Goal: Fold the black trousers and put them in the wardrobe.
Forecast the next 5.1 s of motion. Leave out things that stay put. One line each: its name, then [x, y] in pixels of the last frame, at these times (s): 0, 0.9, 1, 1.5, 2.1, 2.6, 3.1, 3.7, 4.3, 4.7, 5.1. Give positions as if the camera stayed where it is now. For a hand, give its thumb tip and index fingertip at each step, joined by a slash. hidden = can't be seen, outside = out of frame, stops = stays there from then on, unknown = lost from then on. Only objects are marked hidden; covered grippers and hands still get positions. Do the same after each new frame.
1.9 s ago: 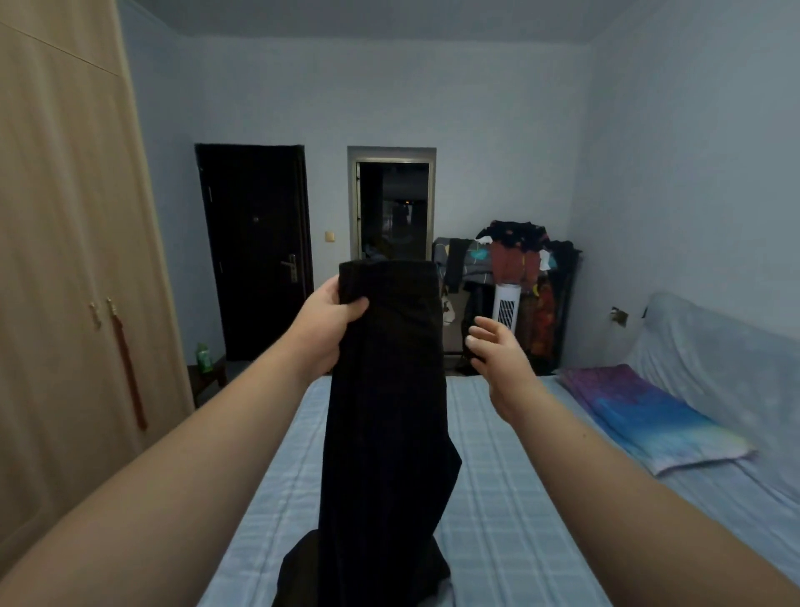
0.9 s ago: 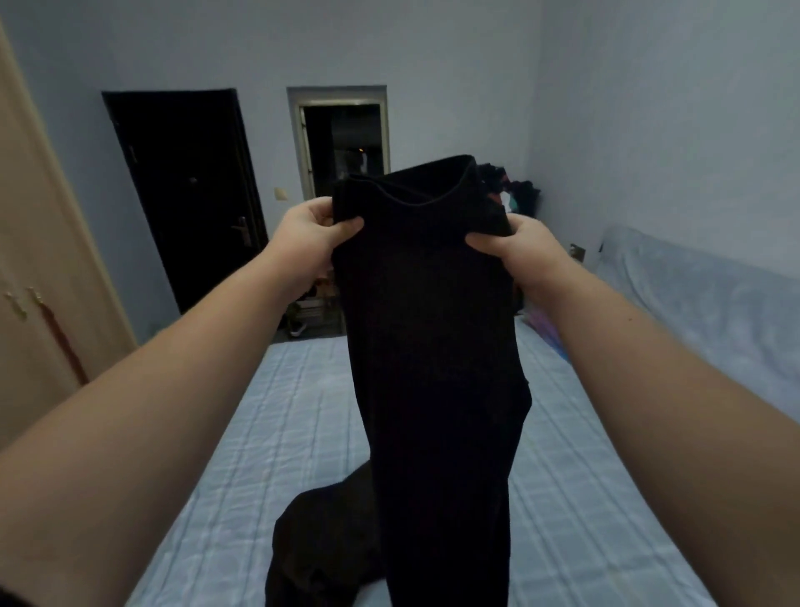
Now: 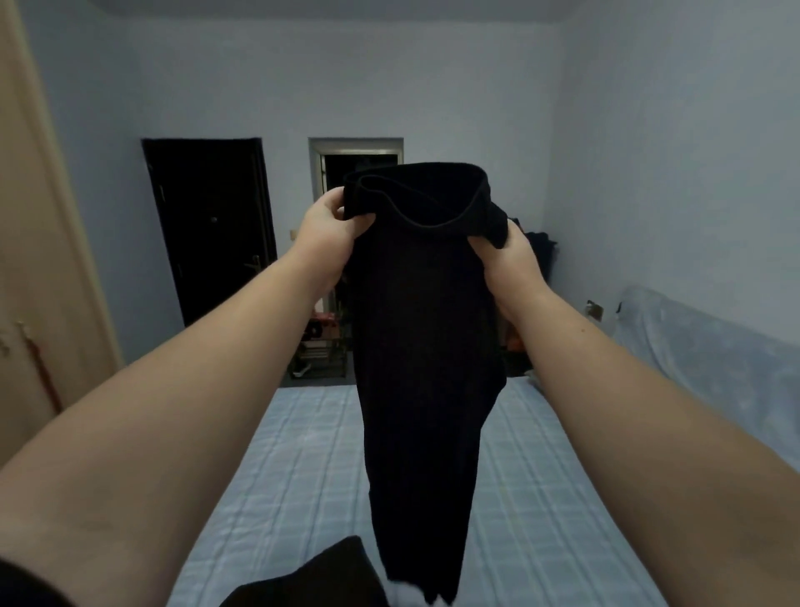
black trousers: [428, 369] outside outside outside outside outside outside outside outside stops
left hand: [375, 215]/[378, 195] outside outside outside outside outside outside outside outside outside outside
right hand: [463, 224]/[461, 223] outside outside outside outside outside outside outside outside outside outside

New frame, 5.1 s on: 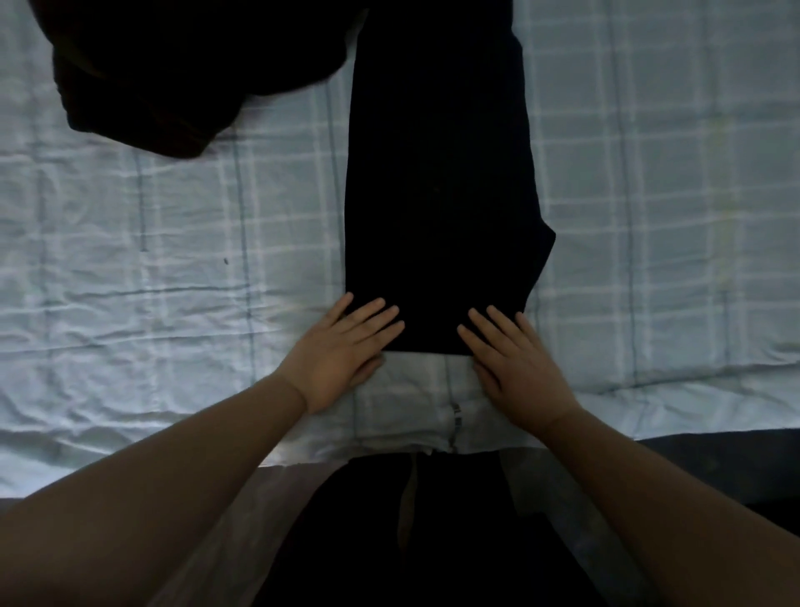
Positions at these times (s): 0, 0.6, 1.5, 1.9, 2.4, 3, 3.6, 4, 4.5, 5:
black trousers: [440, 163] [448, 199] [491, 216] [462, 196] [454, 190] [448, 194] [449, 197] stops
left hand: [380, 352]/[397, 322] [368, 371]/[399, 338] [376, 250]/[408, 220] [371, 127]/[369, 117] [362, 110]/[351, 103] [432, 182]/[421, 136] [431, 177]/[421, 129] [435, 246]/[427, 199] [386, 192]/[356, 148] [390, 185]/[380, 178]
right hand: [477, 359]/[465, 324] [534, 378]/[503, 333] [628, 277]/[615, 262] [540, 130]/[538, 125] [540, 101]/[535, 103] [455, 180]/[461, 136] [459, 179]/[462, 132] [463, 239]/[471, 188] [526, 202]/[555, 157] [507, 192]/[511, 178]

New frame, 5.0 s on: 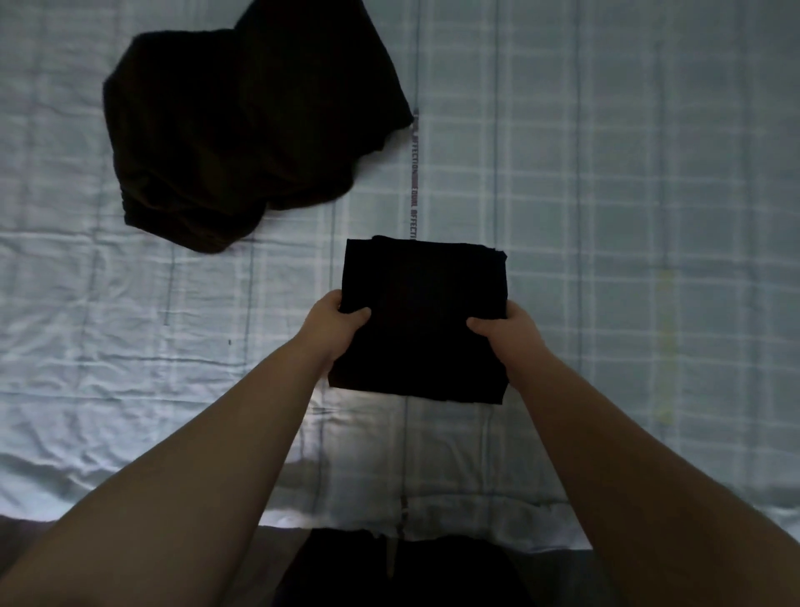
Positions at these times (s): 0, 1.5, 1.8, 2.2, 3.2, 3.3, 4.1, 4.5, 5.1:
black trousers: [421, 320] hidden hidden hidden hidden hidden outside hidden hidden

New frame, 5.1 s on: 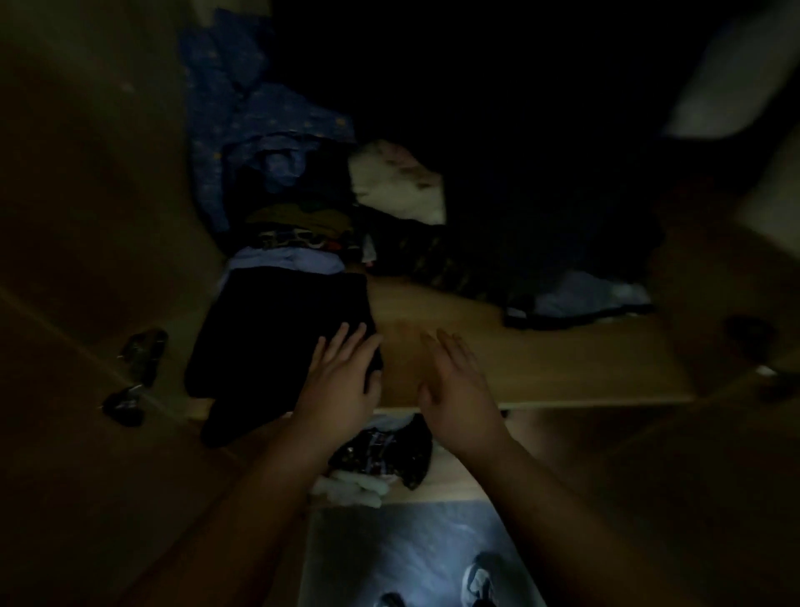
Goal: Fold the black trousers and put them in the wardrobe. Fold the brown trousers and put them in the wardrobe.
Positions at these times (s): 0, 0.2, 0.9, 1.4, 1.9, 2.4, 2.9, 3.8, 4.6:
left hand: [376, 370]/[380, 331] [457, 413]/[469, 371] unknown
right hand: [424, 384]/[427, 339] [542, 451]/[552, 398] unknown

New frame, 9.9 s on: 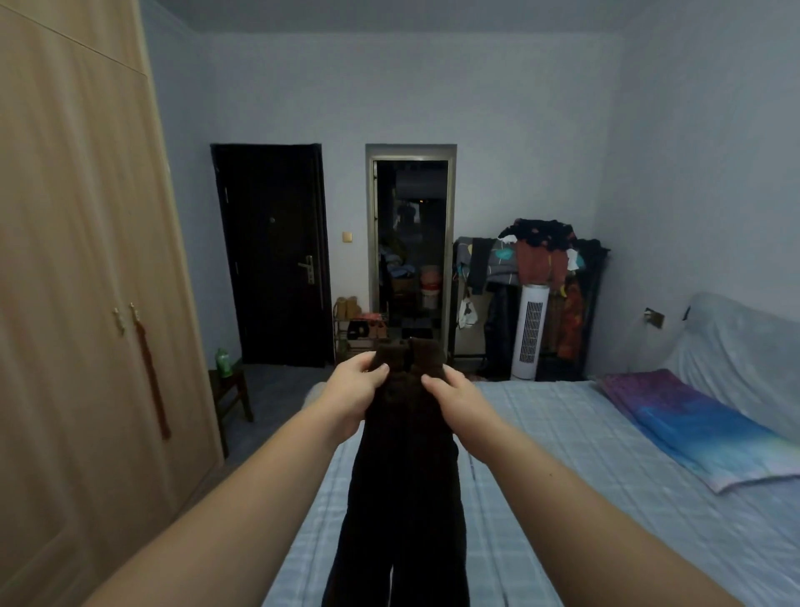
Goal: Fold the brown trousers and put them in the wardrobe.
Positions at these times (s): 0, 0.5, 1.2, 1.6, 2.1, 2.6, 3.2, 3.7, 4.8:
brown trousers: [405, 488] [393, 515] [363, 553] [358, 576] [370, 571] [419, 571] [430, 536] [433, 529] outside
left hand: [386, 365]/[400, 358] [394, 400]/[389, 384] [365, 428]/[370, 413] [351, 431]/[360, 417] [379, 423]/[383, 409] [401, 397]/[402, 392] [399, 386]/[400, 344] [378, 326]/[372, 304] [298, 314]/[287, 306]
right hand: [422, 374]/[411, 370] [428, 456]/[398, 414] [421, 442]/[393, 408] [439, 480]/[444, 462] [444, 472]/[446, 458] [485, 412]/[505, 361] [469, 369]/[471, 357] [483, 328]/[481, 320] [462, 302]/[464, 309]

